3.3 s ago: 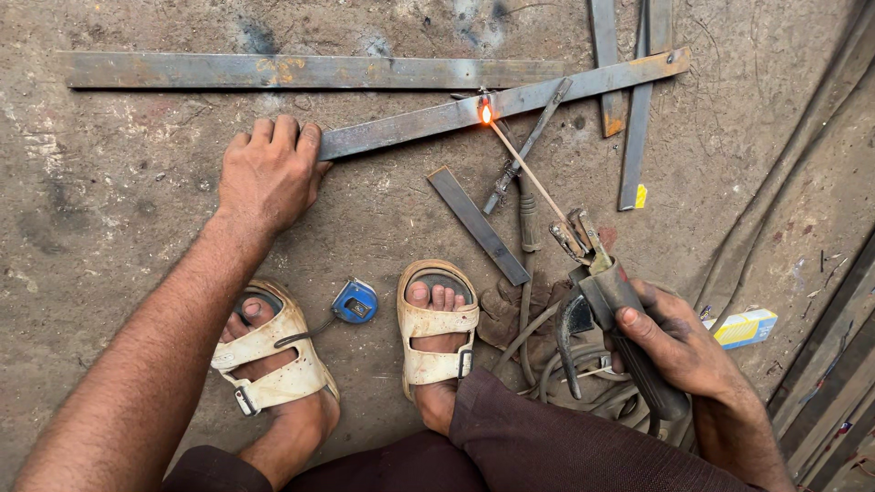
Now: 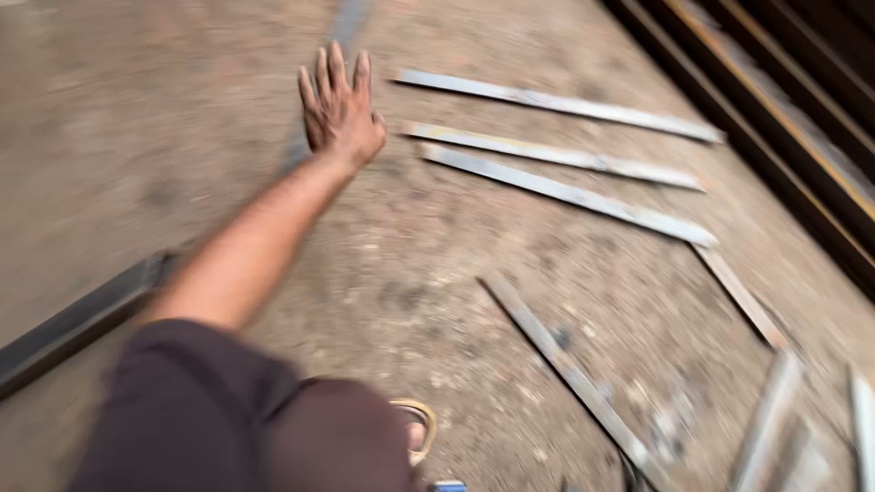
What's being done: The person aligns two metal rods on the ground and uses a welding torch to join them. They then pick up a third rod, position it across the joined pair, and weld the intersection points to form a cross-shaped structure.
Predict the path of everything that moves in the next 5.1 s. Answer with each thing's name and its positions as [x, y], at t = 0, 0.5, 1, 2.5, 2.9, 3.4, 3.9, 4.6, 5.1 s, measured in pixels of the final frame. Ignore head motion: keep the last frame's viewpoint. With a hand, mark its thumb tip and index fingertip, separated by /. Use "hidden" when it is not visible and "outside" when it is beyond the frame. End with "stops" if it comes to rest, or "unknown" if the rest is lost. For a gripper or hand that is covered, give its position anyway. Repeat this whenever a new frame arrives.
short flat steel bar: [790, 425] [790, 425] [790, 425] [790, 425] [801, 418] [795, 422] [556, 388] [469, 287] [460, 276]
medium flat steel bar: outside outside outside outside outside outside outside [735, 488] outside
left hand: [374, 114]/[358, 48] [486, 260]/[514, 238] [470, 280]/[479, 264] [464, 283]/[488, 256] [423, 283]/[435, 255] [482, 300]/[506, 278] [542, 403]/[534, 378] [470, 305]/[458, 274] [456, 297]/[456, 272]
right hand: [733, 448]/[772, 463] outside outside outside [752, 446]/[788, 459] [758, 451]/[749, 453] [641, 489]/[648, 462] outside outside

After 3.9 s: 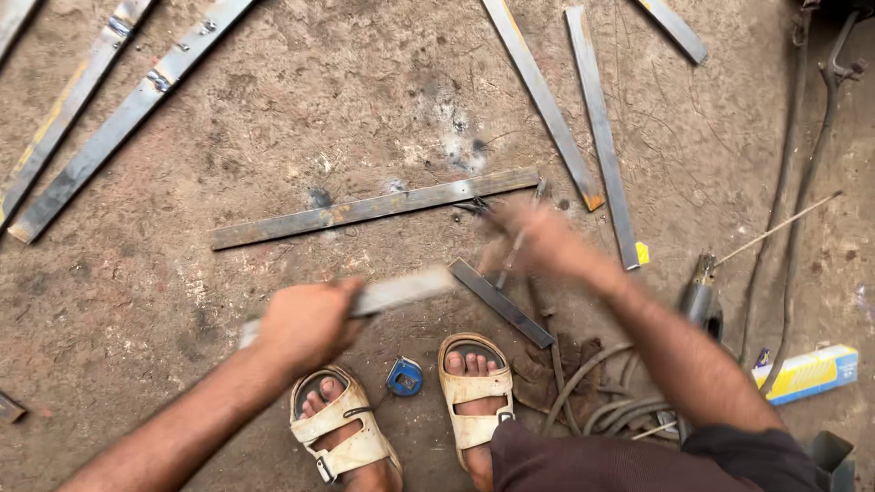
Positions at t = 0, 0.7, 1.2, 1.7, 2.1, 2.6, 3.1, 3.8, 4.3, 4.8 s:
short flat steel bar: [358, 303] [228, 314] [207, 320] [247, 249] [246, 244] [254, 243] [253, 244] [264, 234] stops
medium flat steel bar: [602, 137] [581, 146] [603, 119] [493, 175] [488, 180] [462, 184] [448, 192] [446, 186] [478, 177] [473, 188]
left hand: [368, 318]/[351, 303] [252, 319]/[216, 309] [235, 329]/[212, 310] [254, 259]/[258, 237] [262, 256]/[252, 232] [271, 251]/[264, 229] [270, 250]/[268, 226] [384, 218]/[384, 185] [398, 215]/[402, 179] [418, 232]/[425, 196]
right hand: [505, 258]/[495, 232] [584, 179]/[598, 168] [614, 170]/[629, 177] [505, 189]/[512, 161] [500, 193]/[498, 163] [476, 198]/[476, 166] [476, 190]/[476, 165] [553, 163]/[533, 138] [514, 186]/[509, 158] [519, 191]/[511, 159]

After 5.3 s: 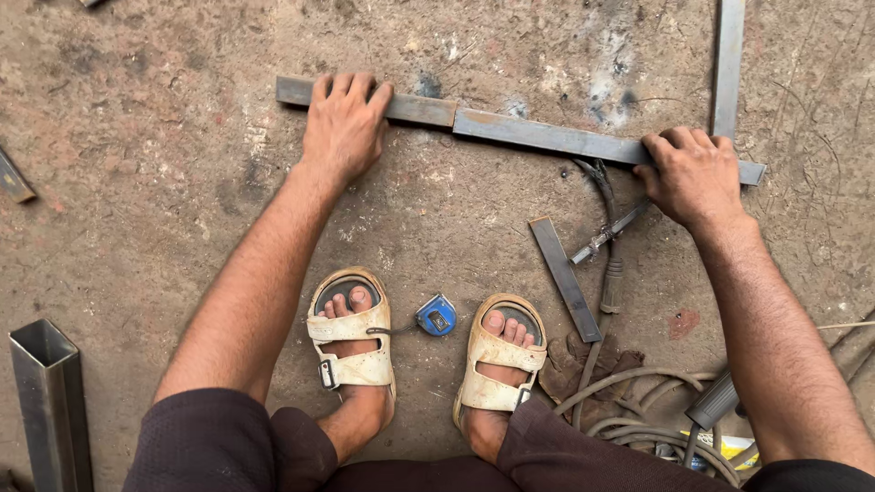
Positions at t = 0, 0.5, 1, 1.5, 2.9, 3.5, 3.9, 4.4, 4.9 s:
short flat steel bar: [366, 102] [346, 44] [328, 96] [344, 104] [363, 108] [376, 103] stops
medium flat steel bar: [608, 148] [600, 147] [600, 155] [605, 154] [579, 145] [616, 147] [598, 145] [610, 150] [603, 148]
left hand: [380, 122]/[383, 86] [327, 73]/[326, 51] [309, 97]/[322, 96] [378, 117]/[352, 85] [475, 151]/[485, 96] [534, 162]/[540, 116] [513, 150]/[514, 119] [516, 151]/[524, 111] [508, 143]/[551, 92]
right hand: [640, 172]/[650, 144] [630, 179]/[657, 133] [622, 178]/[659, 131] [617, 180]/[651, 129] [747, 122]/[731, 109] [800, 167]/[773, 165] [769, 171]/[748, 168] [721, 205]/[706, 204] [741, 191]/[747, 156]

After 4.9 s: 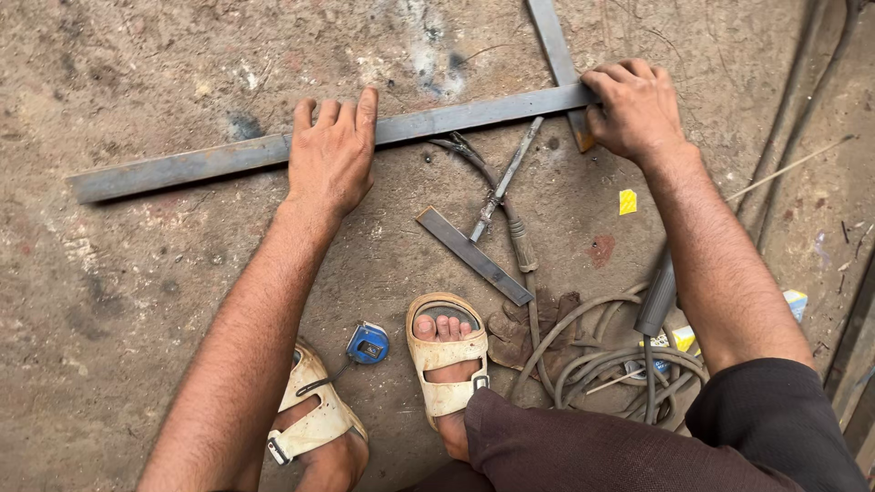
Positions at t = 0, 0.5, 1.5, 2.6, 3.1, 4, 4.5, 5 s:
medium flat steel bar: [448, 119] [449, 121] [450, 106] [449, 109] [455, 112] [468, 108] [435, 178] [435, 178]
thin metal rod: [507, 179] [507, 179] [490, 176] [488, 189] stops
left hand: [350, 148]/[367, 83] [352, 149]/[368, 92] [372, 155]/[378, 99] [373, 143]/[382, 73] [382, 154]/[389, 80] [363, 142]/[352, 74] [250, 298]/[213, 254] [343, 329]/[333, 299]
right hand: [594, 113]/[587, 78] [605, 80]/[595, 91] [463, 228]/[446, 188] [530, 116]/[523, 66] [542, 116]/[532, 75] [712, 72]/[720, 39] [690, 86]/[691, 56] [701, 87]/[697, 60]

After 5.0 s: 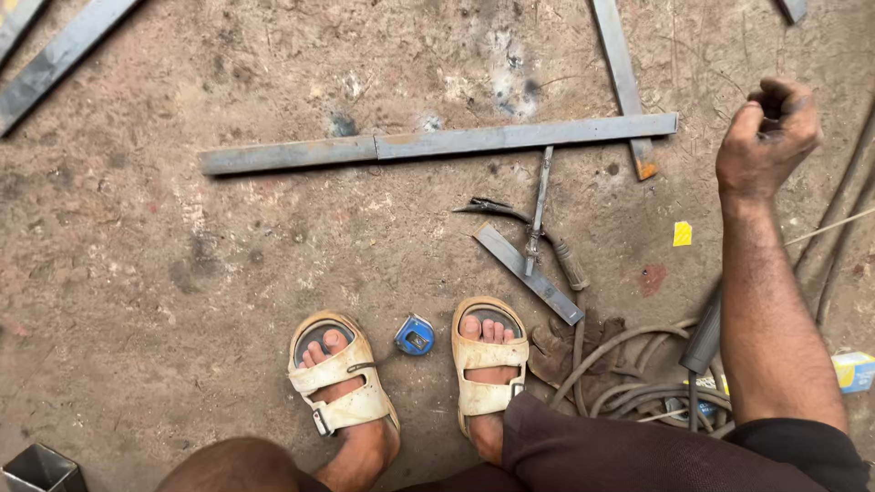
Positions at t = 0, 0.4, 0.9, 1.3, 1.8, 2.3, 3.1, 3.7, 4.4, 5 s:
short flat steel bar: [288, 156] [288, 156] [288, 156] [288, 156] [288, 156] [288, 156] [288, 156] [288, 156] [288, 156] [285, 136]
medium flat steel bar: [526, 135] [526, 135] [529, 112] [530, 118] [526, 120] [529, 120] [529, 122] [523, 126] [528, 126] [520, 121]
left hand: [443, 251]/[442, 221] [482, 118]/[474, 94] [438, 143]/[445, 114] [438, 144]/[446, 115] [437, 147]/[446, 115] [443, 160]/[448, 111] [443, 139]/[450, 110] [442, 141]/[448, 107] [414, 165]/[423, 112] [325, 149]/[319, 114]
right hand: [765, 121]/[763, 95] [705, 111]/[706, 97] [614, 131]/[615, 96] [611, 135]/[612, 108] [610, 135]/[610, 108] [616, 132]/[609, 137] [556, 149]/[578, 144] [573, 139]/[582, 106] [603, 148]/[609, 138] [605, 151]/[611, 144]

